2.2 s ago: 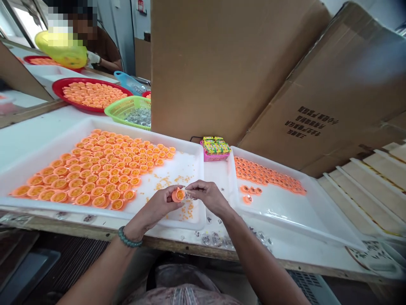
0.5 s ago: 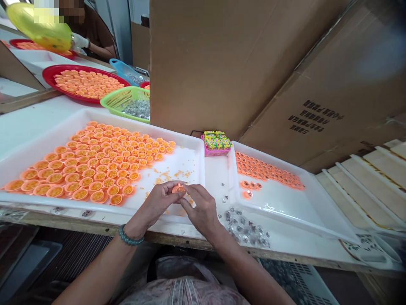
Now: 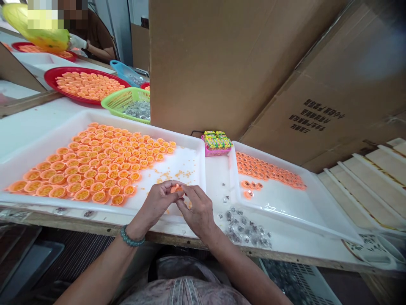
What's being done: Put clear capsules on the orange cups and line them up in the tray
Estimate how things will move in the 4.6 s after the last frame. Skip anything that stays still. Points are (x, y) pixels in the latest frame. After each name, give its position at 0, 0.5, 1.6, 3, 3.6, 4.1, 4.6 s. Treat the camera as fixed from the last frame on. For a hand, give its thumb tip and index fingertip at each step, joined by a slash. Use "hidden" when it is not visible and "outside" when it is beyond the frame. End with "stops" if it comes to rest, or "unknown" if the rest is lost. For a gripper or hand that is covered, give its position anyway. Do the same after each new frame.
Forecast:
orange plastic cup: (176, 189) (178, 186) (181, 190) (177, 192) (177, 193) (264, 176) (264, 180)
left hand: (185, 192)/(187, 185) (186, 190)/(185, 180) (186, 191)/(186, 179) (184, 192)/(186, 183) (189, 197)/(180, 177) (185, 196)/(181, 184) (185, 190)/(181, 185)
right hand: (181, 198)/(178, 185) (184, 195)/(181, 184) (185, 199)/(182, 185) (181, 199)/(179, 187) (179, 190)/(178, 191) (267, 173)/(262, 175) unknown

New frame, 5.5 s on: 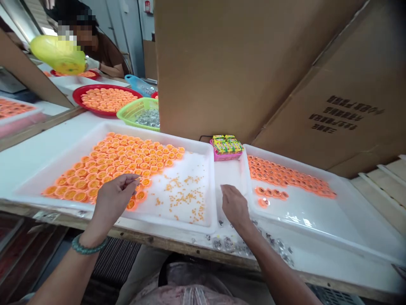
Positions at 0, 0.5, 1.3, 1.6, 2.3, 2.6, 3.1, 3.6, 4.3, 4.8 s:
orange plastic cup: hidden (181, 156) (171, 176) (173, 189) (181, 192) (181, 191) (184, 192) (184, 196) (185, 198) (178, 189)
clear capsule: hidden hidden hidden hidden hidden hidden hidden hidden (216, 192) (188, 193)
left hand: (141, 180)/(140, 177) (135, 181)/(136, 179) (150, 177)/(155, 174) (176, 185)/(178, 181) (182, 187)/(182, 185) (183, 187)/(183, 186) (183, 186)/(183, 187) (186, 189)/(183, 189) (188, 191)/(186, 189) (185, 190)/(180, 184)
right hand: (225, 193)/(218, 188) (182, 161)/(180, 156) (174, 180)/(171, 172) (178, 194)/(173, 177) (186, 199)/(181, 185) (191, 200)/(185, 188) (195, 205)/(189, 198) (229, 208)/(226, 208) (222, 197)/(216, 191) (190, 201)/(184, 187)

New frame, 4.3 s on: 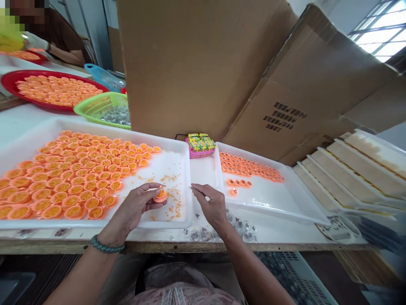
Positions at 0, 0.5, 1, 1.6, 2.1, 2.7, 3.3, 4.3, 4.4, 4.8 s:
orange plastic cup: (160, 196) (152, 188) (156, 190) (157, 189) (159, 187) (157, 190) (160, 192) (227, 179) stops
orange plastic cup: hidden hidden hidden hidden hidden hidden hidden hidden (161, 147) (153, 146)
clear capsule: (191, 187) (165, 191) (168, 192) (162, 188) (163, 186) (161, 191) hidden hidden hidden (226, 178)
left hand: (162, 189)/(161, 187) (160, 188)/(155, 183) (156, 183)/(160, 183) (163, 188)/(164, 183) (164, 191)/(165, 183) (161, 190)/(158, 180) (165, 192)/(161, 181) (166, 189)/(164, 186) (164, 188)/(163, 186) (161, 187)/(164, 186)
right hand: (196, 191)/(191, 186) (165, 199)/(159, 185) (170, 192)/(173, 190) (163, 189)/(162, 186) (164, 186)/(162, 186) (158, 198)/(158, 185) (159, 200)/(159, 189) (227, 172)/(225, 175) (227, 165)/(222, 164) (161, 151)/(154, 146)

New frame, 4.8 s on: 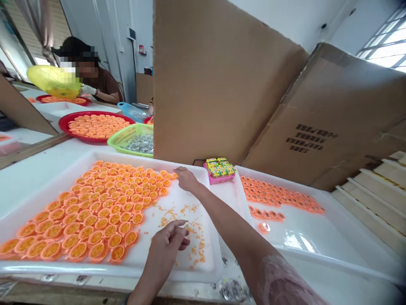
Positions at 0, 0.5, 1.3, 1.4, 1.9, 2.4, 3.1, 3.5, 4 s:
orange plastic cup: (174, 175) (181, 200) (191, 239) (193, 240) (192, 241) (191, 242) (192, 242) (189, 242) (188, 239)
clear capsule: hidden hidden hidden hidden hidden hidden (230, 240) (215, 244) (193, 228)
left hand: (186, 226)/(187, 222) (172, 217)/(170, 211) (189, 228)/(186, 221) (190, 228)/(186, 222) (190, 229)/(186, 223) (189, 228)/(186, 222) (190, 228)/(187, 224) (188, 227)/(188, 224) (188, 228)/(191, 222)
right hand: (180, 178)/(174, 173) (183, 202)/(183, 197) (217, 239)/(208, 225) (236, 239)/(226, 227) (236, 249)/(225, 243) (228, 247)/(222, 243) (230, 243)/(231, 239) (217, 245)/(218, 236) (194, 233)/(195, 226)

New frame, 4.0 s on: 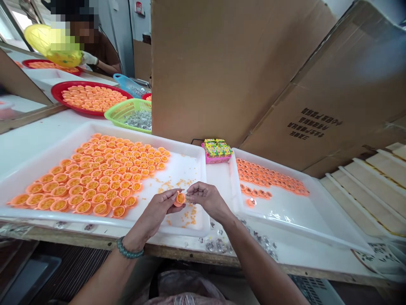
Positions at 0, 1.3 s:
left hand: (181, 194)/(185, 191) (186, 202)/(189, 193)

